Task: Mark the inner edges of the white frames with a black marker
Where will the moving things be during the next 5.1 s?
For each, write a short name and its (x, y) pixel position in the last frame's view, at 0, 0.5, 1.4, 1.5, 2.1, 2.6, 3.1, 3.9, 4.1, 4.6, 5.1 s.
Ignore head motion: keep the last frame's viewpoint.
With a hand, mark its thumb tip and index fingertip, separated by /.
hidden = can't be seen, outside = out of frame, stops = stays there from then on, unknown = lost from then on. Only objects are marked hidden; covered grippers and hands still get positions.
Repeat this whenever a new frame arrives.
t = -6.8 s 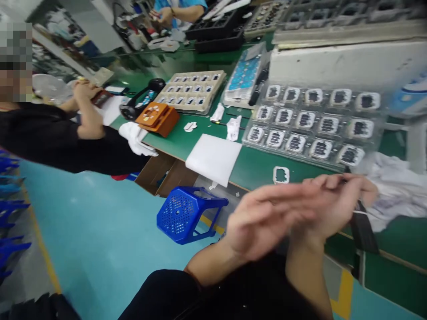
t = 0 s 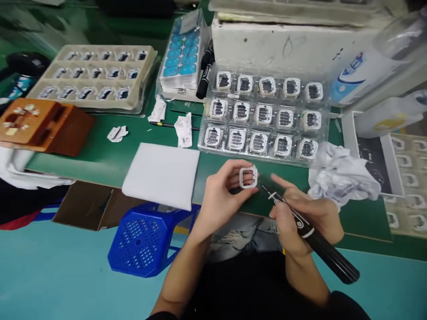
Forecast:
black marker: (311, 235) (299, 213) (297, 210) stops
right hand: (274, 204)/(281, 207) (270, 185)/(271, 197) (267, 185)/(274, 193) (267, 185)/(273, 193) (268, 179)/(270, 192) (266, 181)/(267, 194) stops

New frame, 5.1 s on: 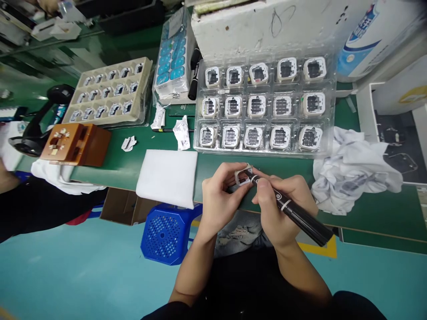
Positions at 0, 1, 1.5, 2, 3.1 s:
black marker: (290, 207) (290, 204) (294, 215) (297, 220) (294, 217)
left hand: (254, 183)/(247, 167) (255, 182)/(248, 166) (256, 187)/(243, 169) (259, 194)/(242, 167) (259, 194)/(239, 167)
right hand: (259, 180)/(262, 191) (262, 178)/(268, 191) (264, 187)/(269, 198) (264, 194)/(263, 211) (260, 194)/(267, 198)

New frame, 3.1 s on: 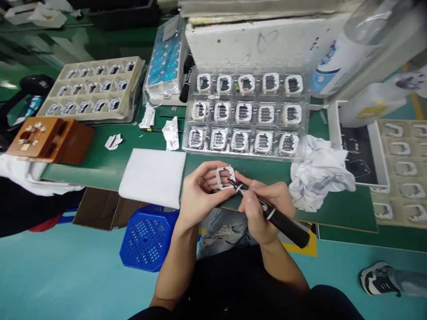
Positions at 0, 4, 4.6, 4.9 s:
black marker: (270, 212) (412, 304) (379, 266) (359, 250)
left hand: (243, 194)/(226, 168) (286, 115)/(291, 108) (281, 116)/(291, 110) (282, 119)/(290, 109)
right hand: (242, 192)/(248, 196) (371, 234)/(395, 240) (350, 218)/(364, 220) (333, 215)/(349, 217)

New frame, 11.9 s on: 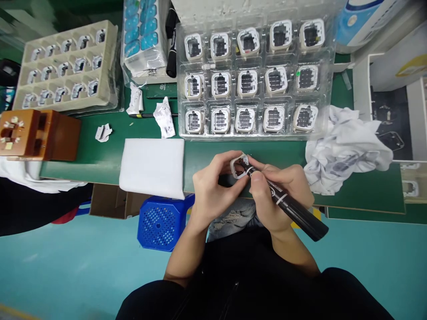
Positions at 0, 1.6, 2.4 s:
black marker: (284, 201) (286, 211) (345, 221)
left hand: (249, 174)/(242, 155) (259, 181)/(244, 157) (324, 77)/(307, 65)
right hand: (250, 176)/(260, 182) (247, 180)/(258, 199) (323, 184)/(323, 197)

